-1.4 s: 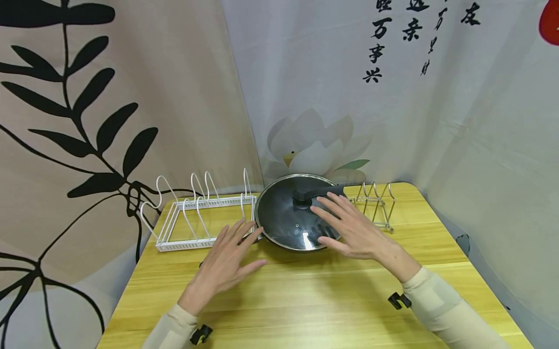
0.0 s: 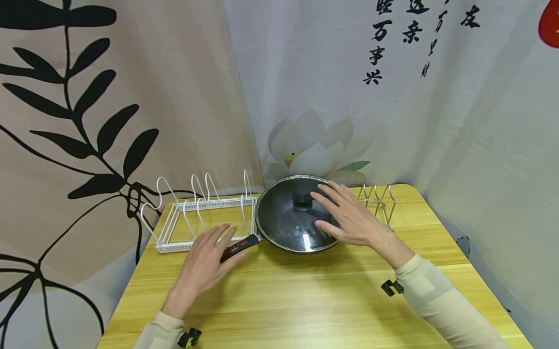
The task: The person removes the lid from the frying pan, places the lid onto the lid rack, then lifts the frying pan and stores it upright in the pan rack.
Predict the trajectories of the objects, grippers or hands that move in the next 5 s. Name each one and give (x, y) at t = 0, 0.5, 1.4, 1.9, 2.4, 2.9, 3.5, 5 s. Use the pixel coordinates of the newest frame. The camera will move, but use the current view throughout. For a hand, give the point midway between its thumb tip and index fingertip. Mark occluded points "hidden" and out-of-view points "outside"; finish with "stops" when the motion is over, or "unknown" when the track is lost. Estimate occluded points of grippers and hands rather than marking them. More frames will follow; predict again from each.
right hand: (309, 208) (310, 202) (311, 197) (310, 196) (307, 193) (305, 191) (301, 188) (302, 197)

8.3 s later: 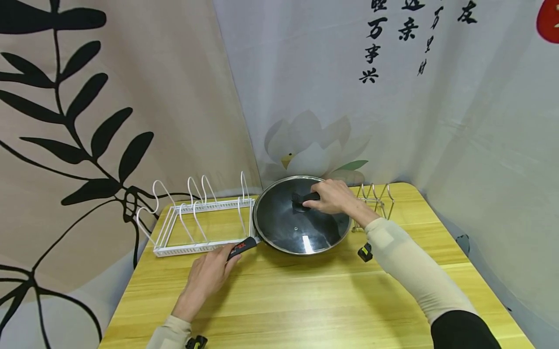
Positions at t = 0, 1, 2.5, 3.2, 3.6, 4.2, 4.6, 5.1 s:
glass pan lid with black handle: (302, 213) (303, 212) (303, 208) (301, 205) (300, 202) (299, 200) (300, 197) (300, 194)
right hand: (304, 202) (306, 198) (309, 193) (309, 190) (310, 190) (311, 190) stops

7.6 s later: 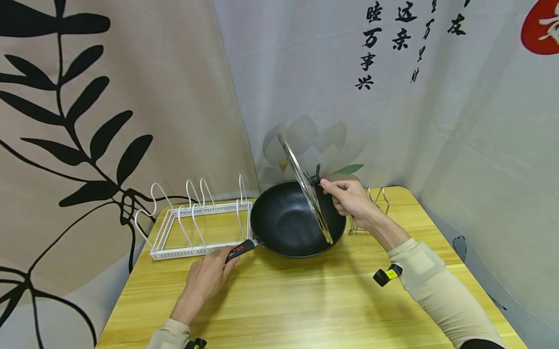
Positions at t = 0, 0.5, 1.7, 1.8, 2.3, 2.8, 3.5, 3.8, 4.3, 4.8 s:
glass pan lid with black handle: (305, 188) (307, 186) (314, 183) (315, 183) (319, 182) (323, 181) (332, 178) (336, 177) (342, 175) (350, 173)
right hand: (318, 189) (319, 188) (325, 188) (326, 188) (329, 188) (333, 188) (344, 186) (349, 186) (354, 186) (358, 183)

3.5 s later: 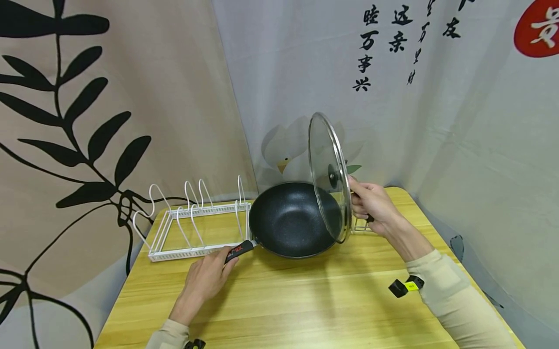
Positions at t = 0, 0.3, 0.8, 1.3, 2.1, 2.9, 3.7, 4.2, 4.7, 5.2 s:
glass pan lid with black handle: (330, 178) (334, 177) (340, 176) (348, 173) (362, 171) (376, 173) (384, 175) (387, 176) (388, 176) (392, 175)
left hand: (230, 256) (230, 257) (230, 257) (230, 257) (230, 257) (230, 256) (232, 252) (234, 252) (238, 250) (246, 249)
right hand: (343, 186) (347, 186) (353, 186) (356, 184) (368, 182) (381, 184) (390, 187) (392, 189) (394, 189) (397, 189)

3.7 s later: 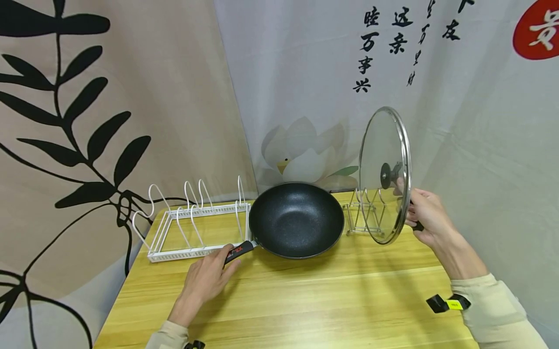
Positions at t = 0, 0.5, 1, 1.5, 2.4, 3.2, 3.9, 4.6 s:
glass pan lid with black handle: (384, 175) (388, 176) (389, 176) (392, 176) (400, 177) (405, 178) (408, 179) (410, 178)
left hand: (232, 253) (235, 253) (238, 250) (246, 249) (266, 242) (278, 234) (294, 228) (313, 223)
right hand: (390, 188) (393, 189) (394, 189) (397, 189) (405, 192) (409, 193) (414, 194) (417, 194)

